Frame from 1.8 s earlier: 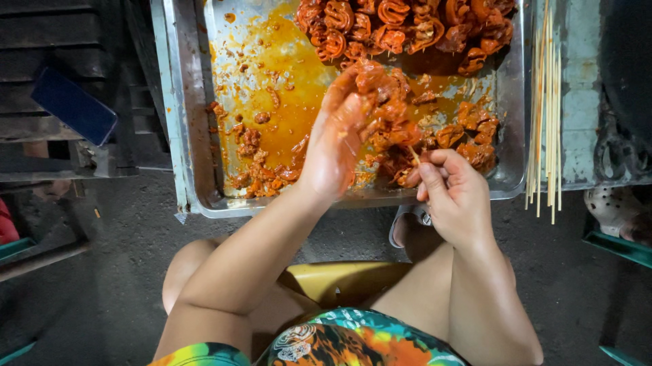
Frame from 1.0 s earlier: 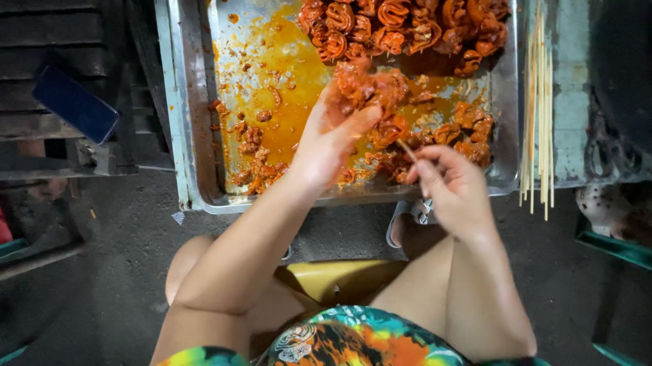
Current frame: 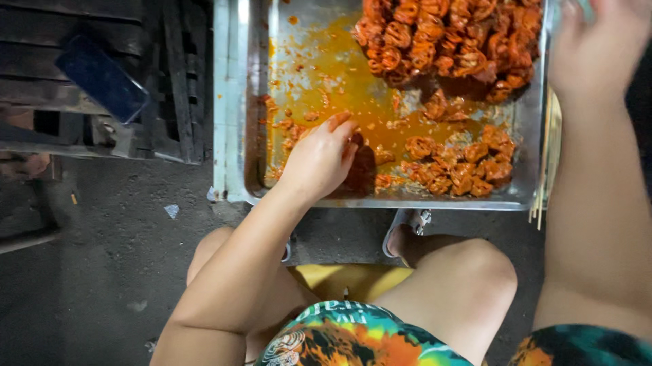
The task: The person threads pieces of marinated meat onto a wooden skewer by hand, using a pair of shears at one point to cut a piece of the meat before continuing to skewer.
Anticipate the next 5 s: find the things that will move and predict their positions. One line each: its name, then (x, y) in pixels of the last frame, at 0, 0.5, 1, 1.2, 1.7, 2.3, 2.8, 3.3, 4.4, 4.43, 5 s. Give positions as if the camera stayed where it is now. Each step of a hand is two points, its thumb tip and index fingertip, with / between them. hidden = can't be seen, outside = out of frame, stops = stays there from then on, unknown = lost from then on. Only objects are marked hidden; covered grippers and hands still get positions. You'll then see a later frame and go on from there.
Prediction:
wooden skewer: hidden hidden (548, 117) (564, 117) (554, 113) (385, 136) (411, 127) (439, 120) (532, 122) (541, 121) (559, 133)
dark piece of marinated meat: hidden hidden hidden hidden hidden (320, 123) (328, 152) (340, 142) hidden hidden hidden
heap of marinated meat pieces: (461, 163) (461, 163) (461, 163) (461, 163) (461, 163) (461, 163) (461, 163) (461, 163) (461, 163) (461, 163) (446, 159)
left hand: (352, 148)/(351, 126) (424, 122)/(441, 106) (406, 105)/(419, 95) (357, 127)/(359, 120) (338, 147)/(331, 136) (323, 112)/(325, 105) (328, 161)/(325, 143) (340, 148)/(341, 138) (302, 150)/(299, 134) (310, 151)/(305, 132) (474, 200)/(503, 161)
right hand: (584, 40)/(587, 26) (549, 161)/(561, 157) (556, 160)/(562, 160) (563, 171)/(570, 168) (514, 161)/(515, 155) (426, 179)/(421, 162) (446, 170)/(444, 152) (467, 169)/(465, 152) (531, 160)/(535, 144) (538, 160)/(543, 144) (544, 161)/(551, 146)

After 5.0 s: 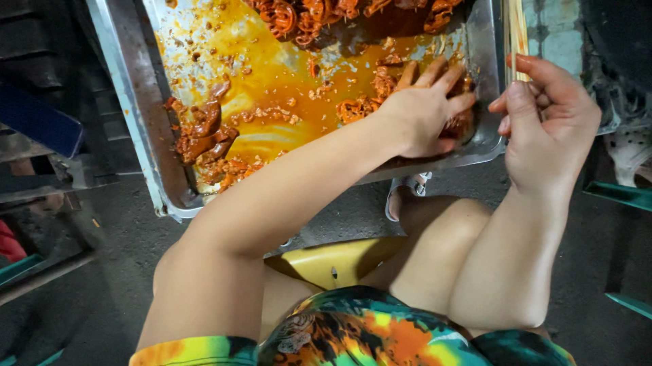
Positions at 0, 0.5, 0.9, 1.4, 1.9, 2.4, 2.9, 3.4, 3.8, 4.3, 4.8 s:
wooden skewer: (512, 43) (463, 47) (423, 46) (410, 52) (421, 94) (448, 92) stops
dark-handled shears: (615, 96) (615, 96) hidden hidden hidden hidden (613, 82) (627, 87) (649, 150) (336, 172) (348, 160)
heap of marinated meat pieces: (418, 107) (288, 132) (307, 134) stops
piece of marinated meat: hidden hidden hidden hidden hidden (307, 99) (313, 86) (316, 72) (307, 70) (315, 114) (306, 114)
left hand: (450, 148)/(477, 94) (306, 134)/(318, 116) (291, 108)/(286, 86) (281, 102)/(277, 84) (283, 104)/(302, 72) (305, 103)/(298, 85) (309, 90)/(303, 73) (307, 84)/(302, 61) (291, 77)/(293, 62) (311, 110)/(309, 97) (305, 111)/(304, 102)
right hand: (511, 83)/(517, 62) (473, 93)/(476, 76) (449, 99)/(451, 80) (441, 96)/(437, 78) (452, 127)/(453, 112) (588, 94)/(604, 76) (627, 101)/(643, 97) (599, 115)/(629, 105) (599, 212)/(598, 200) (372, 221)/(352, 179) (365, 197)/(365, 189)

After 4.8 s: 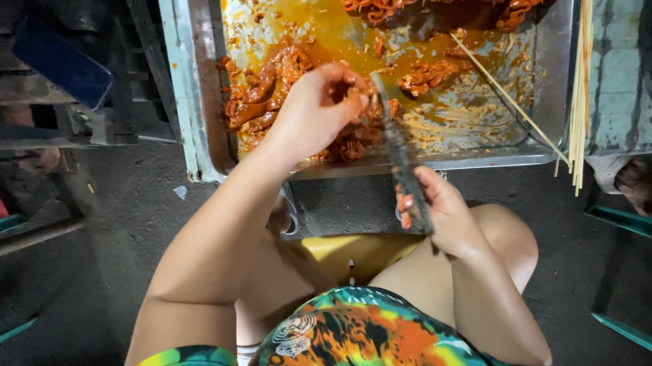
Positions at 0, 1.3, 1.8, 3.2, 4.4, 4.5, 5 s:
dark-handled shears: (399, 155) (415, 169) (518, 145) (466, 145) (394, 176) (396, 172) (464, 160)
piece of marinated meat: (364, 102) (397, 103) hidden hidden hidden hidden hidden
piece of marinated meat: hidden hidden hidden (334, 122) (376, 121) (372, 124) hidden
left hand: (365, 99)/(364, 89) (391, 106)/(387, 104) (435, 82)/(447, 54) (339, 123)/(339, 97) (370, 123)/(366, 123) (373, 125)/(370, 122) (283, 81)/(289, 56)
right hand: (403, 195)/(401, 187) (418, 210)/(418, 202) (527, 199)/(487, 164) (481, 204)/(448, 178) (402, 221)/(402, 211) (407, 218)/(407, 208) (486, 219)/(449, 187)

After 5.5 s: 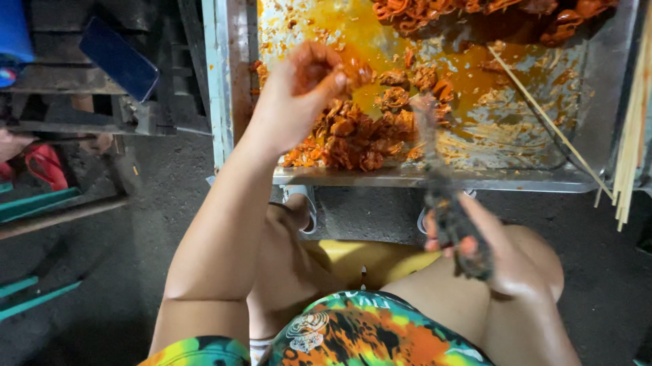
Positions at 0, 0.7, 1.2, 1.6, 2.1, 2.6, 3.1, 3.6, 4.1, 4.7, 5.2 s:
dark-handled shears: (441, 188) (415, 172) (463, 163) (462, 169) (424, 188) (417, 174) (413, 174) (481, 161) (449, 179) (420, 188) (409, 183)
piece of marinated meat: (348, 71) (381, 88) hidden hidden hidden hidden hidden hidden hidden hidden hidden
piece of marinated meat: hidden hidden hidden (339, 78) (364, 76) (385, 98) (373, 112) hidden hidden hidden hidden
piece of marinated meat: hidden hidden hidden hidden hidden hidden hidden hidden (358, 103) (378, 97) (386, 122)
left hand: (342, 80)/(337, 67) (365, 101)/(360, 81) (335, 108)/(349, 91) (332, 85)/(335, 50) (345, 71)/(342, 55) (372, 99)/(377, 93) (361, 107)/(369, 103) (374, 158)/(369, 146) (344, 102)/(359, 83) (368, 110)/(368, 89) (378, 129)/(375, 117)
right hand: (470, 244)/(430, 210) (423, 221)/(416, 199) (482, 224)/(451, 186) (482, 233)/(449, 195) (458, 245)/(412, 210) (438, 230)/(406, 192) (421, 219)/(411, 204) (501, 229)/(460, 192) (473, 236)/(434, 197) (432, 243)/(415, 219) (417, 222)/(416, 213)

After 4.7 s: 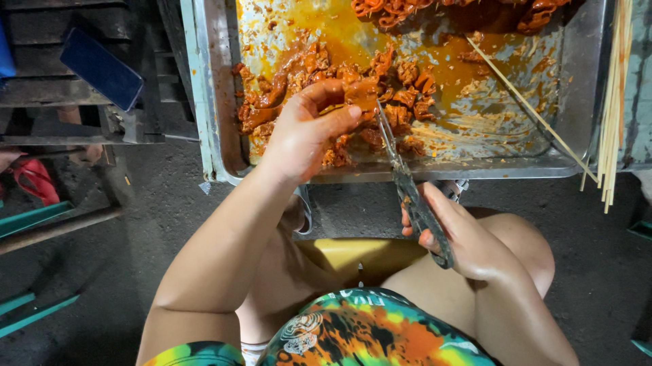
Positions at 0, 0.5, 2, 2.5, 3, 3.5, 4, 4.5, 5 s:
wooden skewer: (533, 110) (533, 110) (530, 94) (589, 54) (449, 54) (383, 108) (371, 121) (373, 119) (379, 112)
dark-handled shears: (405, 183) (397, 179) (633, 130) (633, 130) (633, 130) (633, 130) (633, 130) (633, 130) hidden
piece of marinated meat: (362, 96) (372, 120) hidden hidden hidden hidden hidden hidden hidden
strip of marinated meat: hidden hidden hidden hidden hidden (302, 80) (326, 81) (338, 79) (335, 70)
left hand: (352, 108)/(352, 88) (364, 127)/(361, 116) (293, 69)/(292, 66) (270, 81)/(274, 70) (278, 105)/(281, 96) (311, 91)/(306, 82) (322, 92)/(315, 73) (331, 101)/(322, 62) (309, 76)/(313, 58)
right hand: (421, 238)/(407, 214) (409, 218)/(408, 209) (560, 124)/(570, 118) (603, 118)/(616, 113) (466, 120)/(467, 96) (426, 159)/(414, 132) (415, 164)/(402, 140) (415, 161)/(404, 137) (420, 157)/(410, 134)

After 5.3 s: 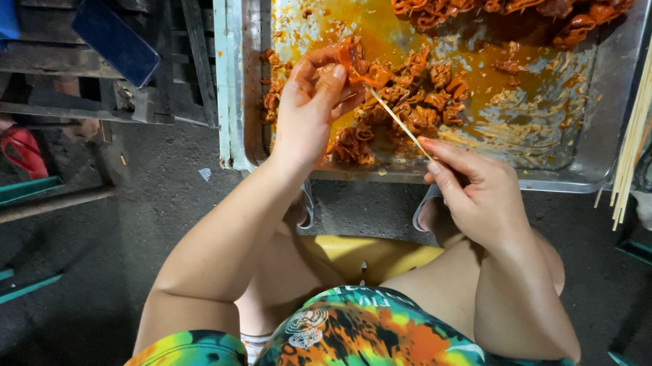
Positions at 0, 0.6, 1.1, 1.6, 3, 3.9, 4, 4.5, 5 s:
wooden skewer: (395, 117) (393, 119) (392, 121) (399, 116) (381, 118) (379, 122) (379, 125) (385, 126) (387, 128)
strip of marinated meat: (363, 71) (366, 75) (373, 84) (396, 113) (382, 116) (385, 124) (383, 125) (387, 123) (388, 122)
strip of marinated meat: hidden hidden hidden (300, 100) (340, 74) (333, 82) (336, 82) (344, 85) (346, 83)
left hand: (338, 72)/(340, 58) (341, 72)/(345, 59) (363, 108)/(374, 91) (303, 105)/(300, 89) (338, 85)/(335, 64) (323, 73)/(322, 64) (325, 73)/(323, 65) (328, 84)/(334, 65) (333, 78)/(334, 73)
right hand: (435, 166)/(426, 142) (433, 168)/(425, 144) (430, 169)/(422, 144) (433, 162)/(424, 138) (421, 166)/(413, 142) (425, 173)/(415, 149) stops

